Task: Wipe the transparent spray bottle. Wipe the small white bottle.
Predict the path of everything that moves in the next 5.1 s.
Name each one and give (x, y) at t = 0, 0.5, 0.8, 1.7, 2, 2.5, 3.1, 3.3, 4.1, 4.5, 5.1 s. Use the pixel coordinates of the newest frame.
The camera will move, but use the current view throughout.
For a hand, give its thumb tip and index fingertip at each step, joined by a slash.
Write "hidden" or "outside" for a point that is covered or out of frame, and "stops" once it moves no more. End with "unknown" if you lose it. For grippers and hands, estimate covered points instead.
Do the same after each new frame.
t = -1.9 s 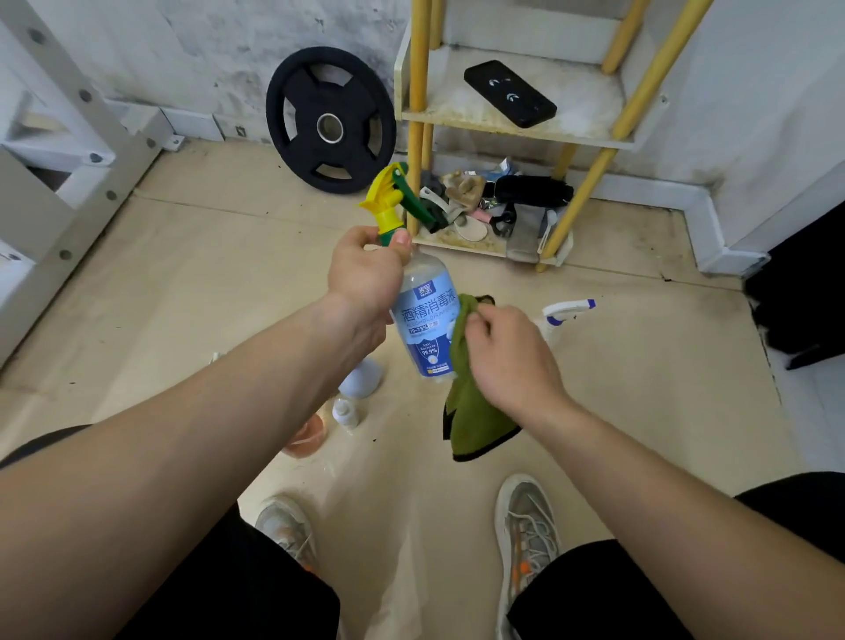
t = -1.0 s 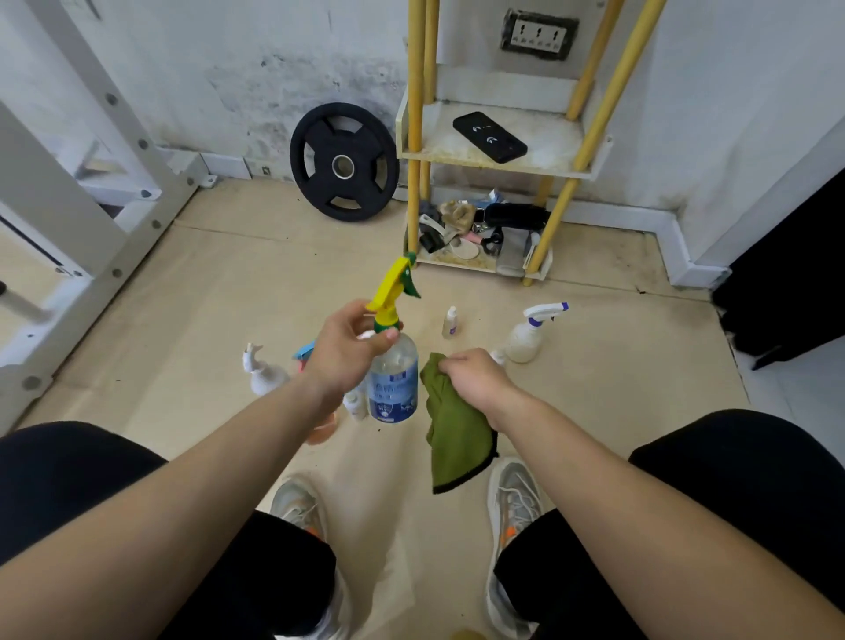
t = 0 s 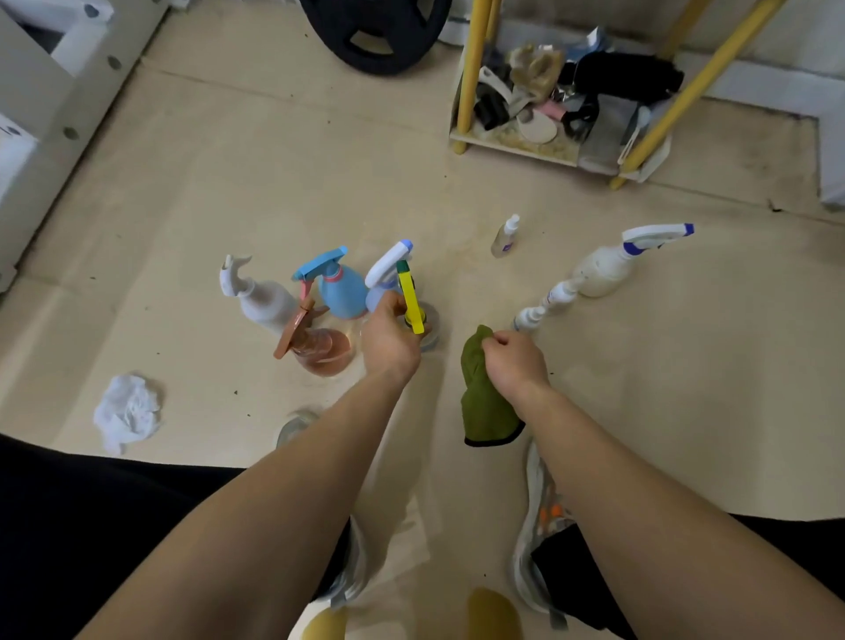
green cloth with black trim: (485, 396) (498, 404) (512, 407) (568, 406) (607, 354) (699, 263) (611, 133) (599, 152) (614, 251) (583, 141) (644, 195)
small white bottle: (528, 318) (528, 318) (528, 318) (534, 320) (536, 291) (560, 182) (555, 104) (555, 130) (562, 135) (552, 164) (580, 191)
left hand: (420, 324)/(415, 313) (423, 326)/(411, 327) (461, 373)/(463, 382) (535, 306)/(528, 302) (539, 262)/(527, 260) (562, 50)/(539, 111) outside/(571, 45) (558, 25)/(561, 68) (542, 37)/(550, 72) (549, 74)/(555, 103) (582, 85)/(596, 113)
right hand: (491, 337)/(483, 361) (511, 348)/(503, 369) (540, 348)/(526, 359) (601, 359)/(581, 373) (636, 287)/(634, 314) (759, 92)/(727, 105) (613, 91)/(596, 37) (622, 59)/(586, 108) (615, 83)/(658, 159) (593, 104)/(586, 91) (628, 52)/(594, 99)

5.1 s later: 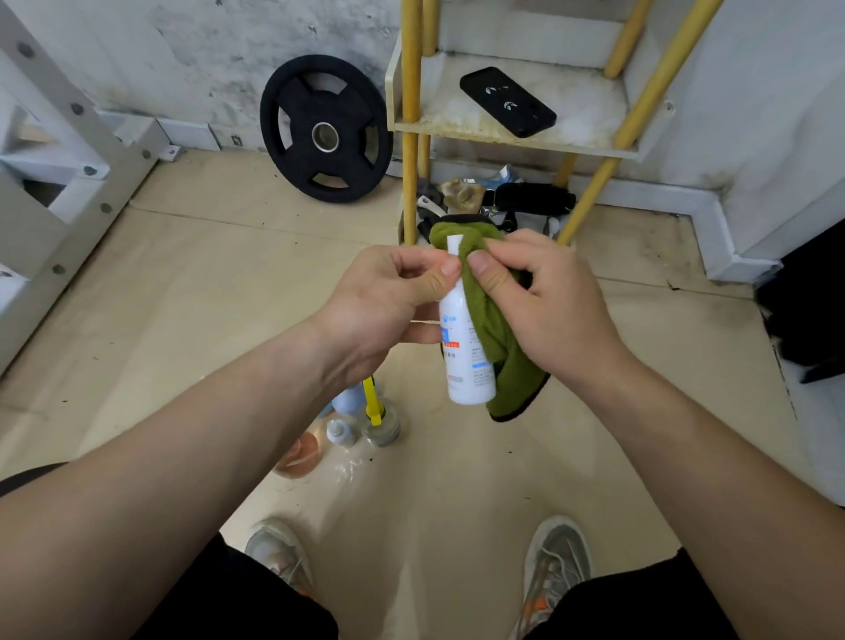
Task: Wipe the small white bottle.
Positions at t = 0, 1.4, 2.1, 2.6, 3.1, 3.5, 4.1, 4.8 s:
green cloth with black trim: (502, 337) (494, 364) (487, 360) (473, 326) (482, 368) (488, 373) (451, 314) (468, 343)
small white bottle: (463, 333) (440, 275) (421, 282) (444, 320) (432, 297) (438, 301) (411, 287) (435, 285)
left hand: (455, 265)/(466, 283) (413, 208)/(426, 231) (403, 219)/(403, 245) (441, 254)/(432, 274) (421, 232)/(421, 259) (425, 248)/(436, 256) (402, 219)/(396, 255) (427, 237)/(425, 253)
right hand: (473, 253)/(459, 278) (475, 273)/(448, 283) (450, 297)/(450, 269) (455, 279)/(442, 261) (464, 295)/(454, 270) (471, 288)/(449, 282) (449, 312)/(440, 277) (463, 264)/(459, 237)

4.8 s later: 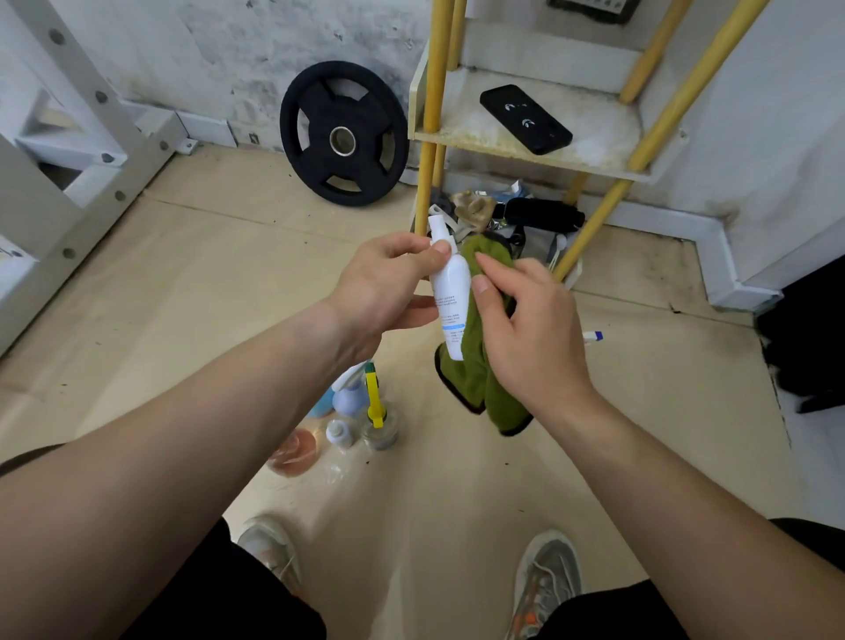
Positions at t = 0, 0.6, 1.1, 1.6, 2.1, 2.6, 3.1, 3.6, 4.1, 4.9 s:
green cloth with black trim: (481, 350) (489, 363) (457, 307) (467, 319) (503, 326) (476, 330) (482, 352) (485, 361) (474, 355) (490, 354)
small white bottle: (450, 290) (448, 288) (423, 281) (430, 280) (467, 326) (436, 270) (449, 277) (444, 267) (444, 265) (451, 268)
left hand: (446, 243)/(442, 259) (436, 234)/(436, 263) (425, 223)/(422, 248) (431, 224)/(431, 248) (474, 274)/(487, 279) (426, 226)/(443, 238) (437, 243)/(453, 256) (443, 240)/(443, 243) (417, 231)/(432, 254) (432, 229)/(437, 256)
right hand: (481, 272)/(478, 246) (488, 287)/(477, 264) (463, 315)/(448, 292) (468, 316)/(456, 293) (505, 269)/(502, 242) (471, 311)/(471, 273) (484, 285)/(481, 257) (489, 280)/(487, 259) (492, 274)/(486, 249) (495, 278)/(488, 261)

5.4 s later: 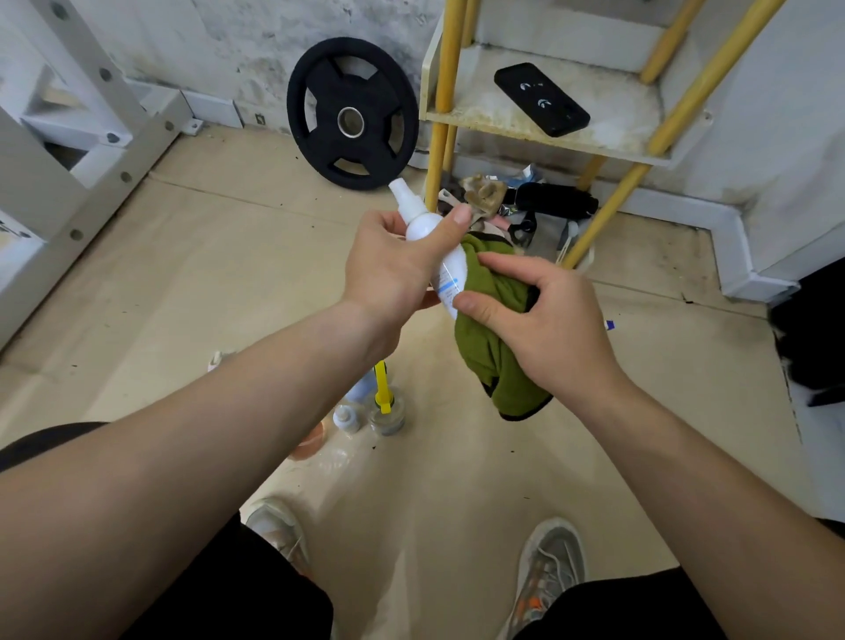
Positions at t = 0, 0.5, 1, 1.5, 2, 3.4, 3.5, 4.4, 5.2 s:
green cloth with black trim: (496, 337) (501, 355) (531, 334) (515, 341) (527, 342) (530, 349) (533, 353) (538, 385) (458, 539)
small white bottle: (438, 253) (488, 243) (499, 287) (489, 267) (507, 259) (487, 298) (481, 308) (457, 303) (341, 447)
left hand: (465, 205)/(423, 224) (477, 247)/(486, 225) (506, 302)/(493, 270) (501, 264)/(493, 248) (491, 257)/(506, 231) (491, 232)/(487, 260) (491, 246)/(498, 261) (458, 265)/(446, 263) (338, 445)/(328, 443)
right hand: (455, 292)/(473, 247) (494, 271)/(494, 252) (528, 237)/(532, 221) (497, 268)/(509, 239) (543, 239)/(528, 219) (505, 270)/(505, 247) (494, 288)/(500, 252) (509, 280)/(517, 295) (414, 475)/(422, 487)

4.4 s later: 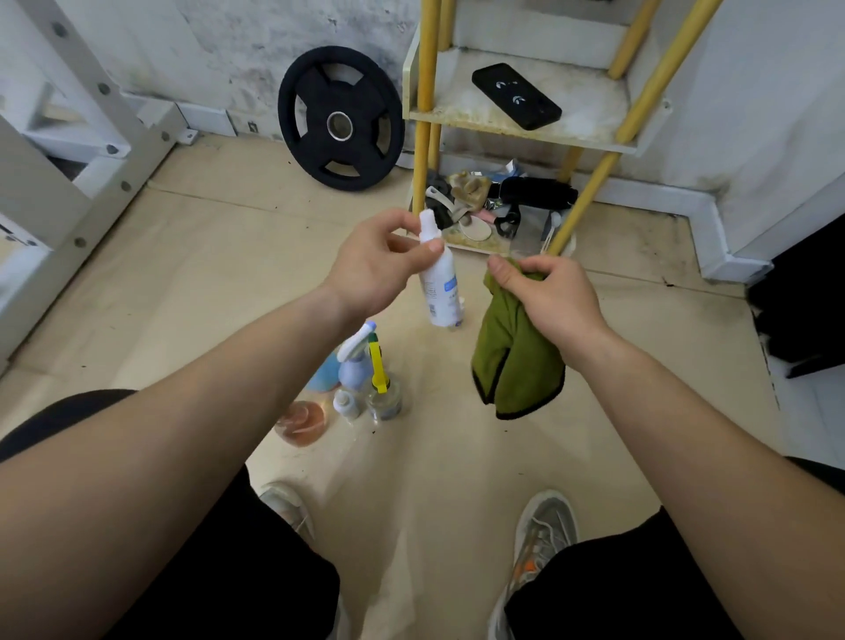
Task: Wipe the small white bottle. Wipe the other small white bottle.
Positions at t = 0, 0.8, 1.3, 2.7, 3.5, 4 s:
green cloth with black trim: (516, 350) (452, 499) (436, 482) (534, 437) (540, 411) (539, 339)
small white bottle: (440, 277) (339, 433) (354, 429) hidden hidden (358, 427)
small white bottle: hidden (504, 362) (504, 362) (504, 362) (492, 336) (458, 254)
left hand: (439, 242)/(428, 242) (338, 421)/(329, 419) (352, 423)/(348, 420) (499, 363)/(496, 345) (500, 328)/(494, 319) (455, 207)/(456, 219)
right hand: (485, 254)/(495, 271) (409, 443)/(417, 455) (404, 434)/(409, 442) (542, 390)/(537, 389) (543, 358)/(533, 357) (557, 262)/(539, 246)

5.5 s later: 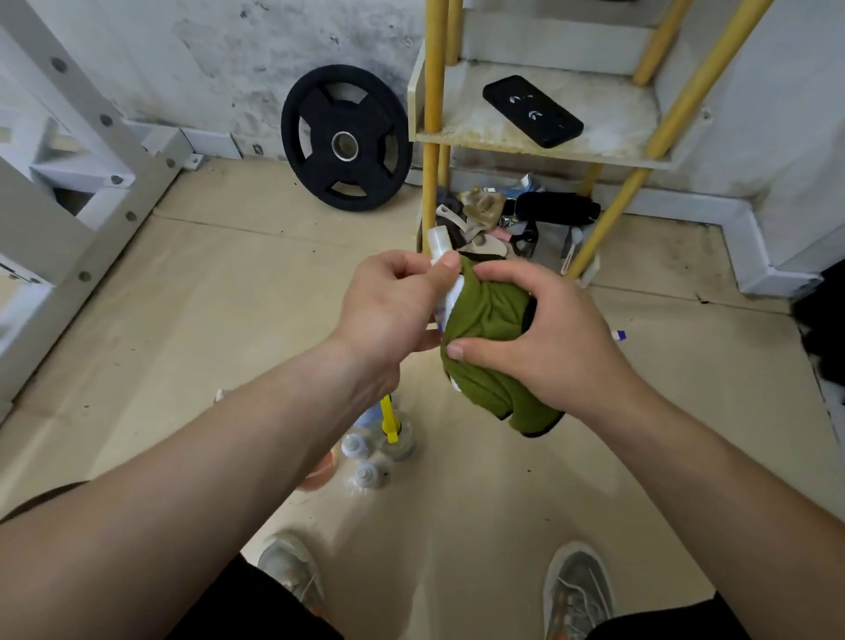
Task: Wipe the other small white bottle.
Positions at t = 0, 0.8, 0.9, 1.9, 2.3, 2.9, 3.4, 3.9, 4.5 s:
green cloth with black trim: (494, 337) (512, 357) (515, 361) (536, 360) (536, 352) (543, 349) (557, 381) (538, 400) (531, 353)
small white bottle: (449, 301) (464, 307) (468, 316) (489, 390) (485, 389) (486, 355) (466, 299) (484, 296) (466, 307)
left hand: (457, 253)/(450, 277) (469, 256)/(460, 277) (476, 263)/(470, 281) (505, 330)/(503, 347) (501, 331)/(497, 341) (497, 312)/(492, 313) (448, 237)/(444, 263) (462, 226)/(469, 247) (461, 251)/(463, 267)
right hand: (445, 344)/(470, 269) (464, 328)/(486, 272) (474, 312)/(489, 271) (515, 290)/(508, 274) (502, 307)/(501, 276) (512, 294)/(517, 260) (498, 338)/(501, 303) (491, 363)/(488, 323) (542, 310)/(505, 267)

